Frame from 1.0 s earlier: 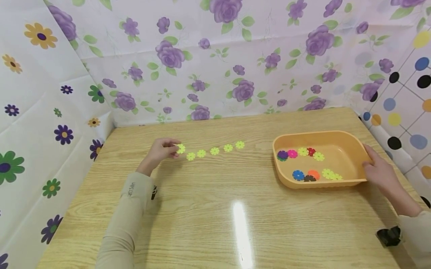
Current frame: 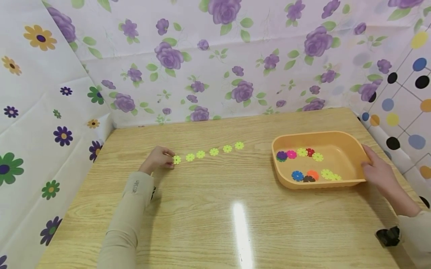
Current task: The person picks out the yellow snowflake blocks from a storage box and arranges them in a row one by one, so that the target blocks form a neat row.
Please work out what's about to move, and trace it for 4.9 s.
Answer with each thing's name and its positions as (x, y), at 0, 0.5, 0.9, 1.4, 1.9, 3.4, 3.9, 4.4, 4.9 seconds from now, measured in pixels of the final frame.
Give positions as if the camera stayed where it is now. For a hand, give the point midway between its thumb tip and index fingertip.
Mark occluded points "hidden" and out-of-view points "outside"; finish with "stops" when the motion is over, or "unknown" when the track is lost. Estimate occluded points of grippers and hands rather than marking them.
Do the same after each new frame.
left hand: (173, 157) (176, 149) (188, 146) (209, 145) (234, 147) (317, 160) (326, 166) (326, 172) (326, 173)

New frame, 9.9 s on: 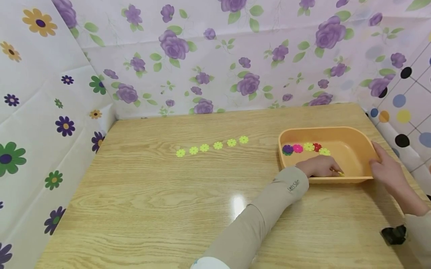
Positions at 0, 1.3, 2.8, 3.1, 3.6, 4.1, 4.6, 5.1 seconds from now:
yellow snowflake block: (340, 173) (327, 155) (254, 137) (240, 135) (217, 135) (193, 139) (175, 147) (166, 155)
left hand: (336, 174) (319, 157) (250, 135) (236, 133) (212, 133) (190, 138) (172, 144) (163, 153)

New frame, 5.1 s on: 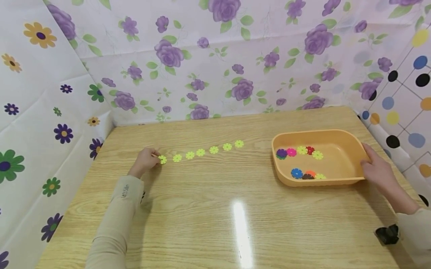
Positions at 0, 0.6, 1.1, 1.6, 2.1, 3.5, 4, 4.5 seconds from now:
left hand: (159, 157) (164, 148) (196, 140) (226, 139) (265, 144) (314, 152) (308, 156) (307, 161)

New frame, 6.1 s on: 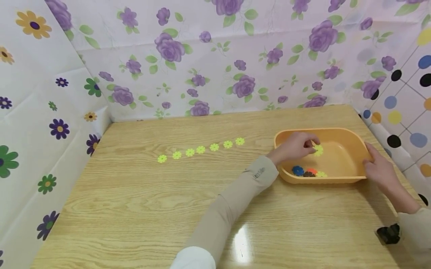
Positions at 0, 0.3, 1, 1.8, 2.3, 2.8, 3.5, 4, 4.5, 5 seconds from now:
yellow snowflake block: (318, 150) (311, 143) (275, 139) (241, 138) (222, 145) (203, 148) (175, 149) (156, 154) (148, 162) (148, 162)
left hand: (313, 147) (305, 142) (270, 136) (237, 137) (219, 142) (200, 146) (171, 145) (151, 151) (143, 161) (155, 147)

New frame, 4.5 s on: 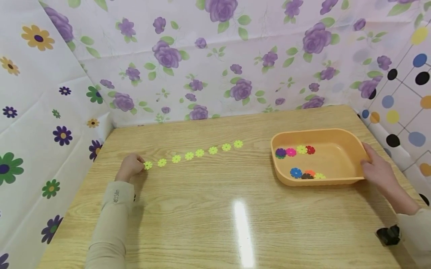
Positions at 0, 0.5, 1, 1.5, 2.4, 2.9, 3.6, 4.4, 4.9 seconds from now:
yellow snowflake block: (319, 176) (319, 176) (319, 176) (319, 176) (319, 176) (319, 176) (319, 174) (319, 168) (322, 161)
left hand: (143, 164) (154, 150) (182, 142) (213, 137) (288, 147) (310, 165) (314, 174) (314, 164) (318, 158)

